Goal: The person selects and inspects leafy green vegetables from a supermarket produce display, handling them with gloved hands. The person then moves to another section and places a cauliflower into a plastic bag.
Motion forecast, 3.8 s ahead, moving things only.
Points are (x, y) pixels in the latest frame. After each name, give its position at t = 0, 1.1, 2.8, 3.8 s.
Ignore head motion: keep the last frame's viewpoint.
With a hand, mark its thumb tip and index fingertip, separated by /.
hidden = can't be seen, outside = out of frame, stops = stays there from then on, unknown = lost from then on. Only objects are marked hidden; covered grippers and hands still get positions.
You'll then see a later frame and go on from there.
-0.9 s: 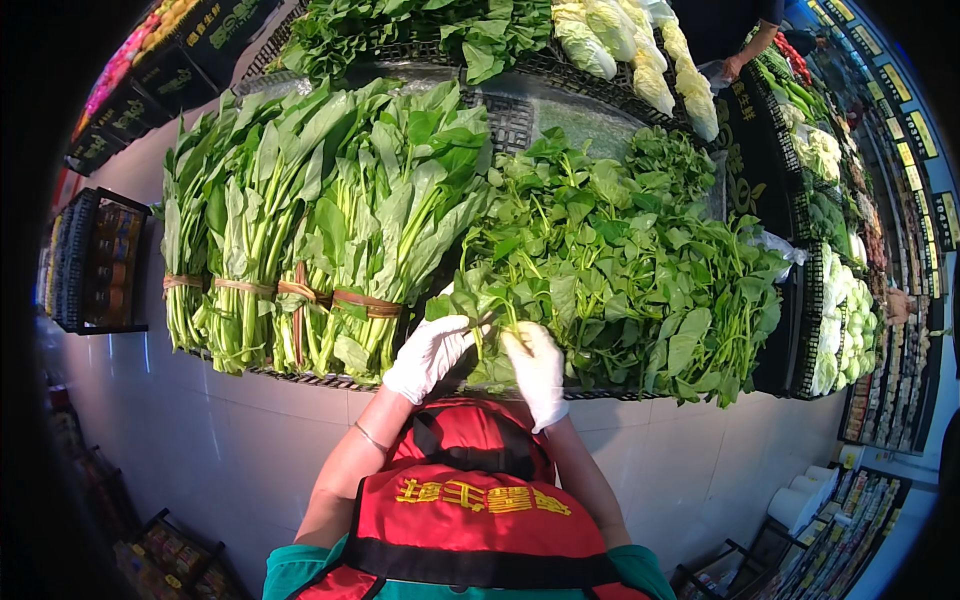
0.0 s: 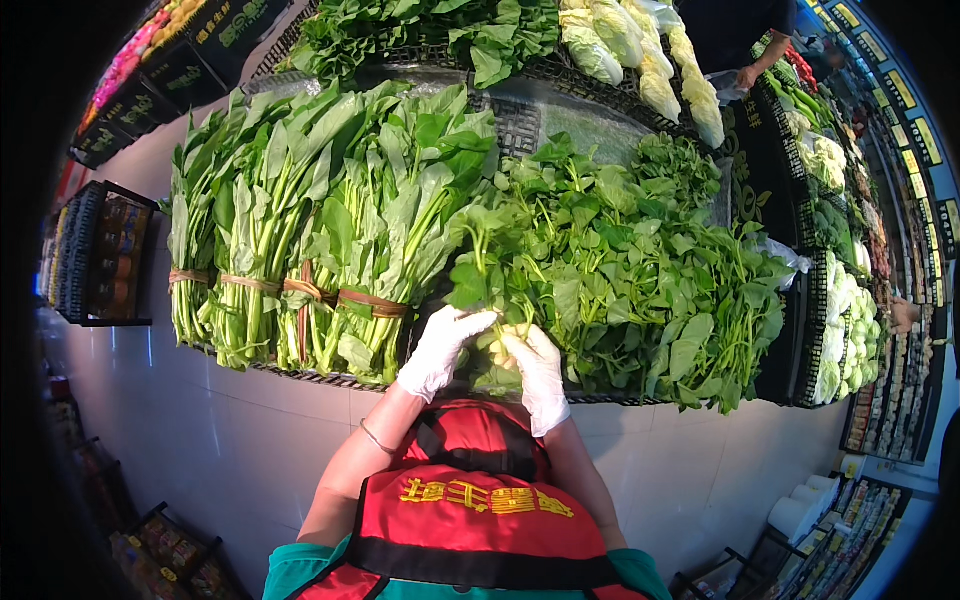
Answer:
left hand: (489, 316)/(492, 309) (482, 299)/(494, 310) (477, 370)/(485, 360) (714, 449)/(709, 438)
right hand: (506, 337)/(504, 327) (500, 340)/(494, 335) (650, 321)/(684, 287) (696, 449)/(697, 437)

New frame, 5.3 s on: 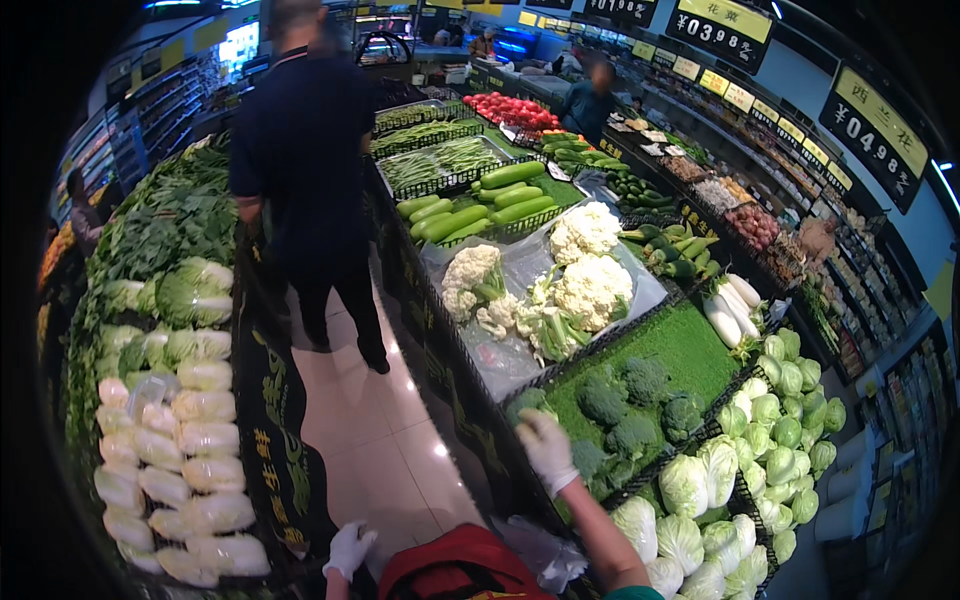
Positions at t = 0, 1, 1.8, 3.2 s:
cauliflower piece with green leaves: (552, 328) (512, 357) (520, 378) (520, 378)
white cauliflower chunk with stalk: (499, 313) hidden (505, 320) (407, 309)
left hand: (376, 536)/(365, 525) (500, 344)/(522, 333) (494, 352)/(513, 343) (373, 315)/(403, 326)
right hand: (520, 429)/(525, 414) (522, 345)/(518, 332) (542, 306)/(536, 293) (531, 308)/(537, 296)

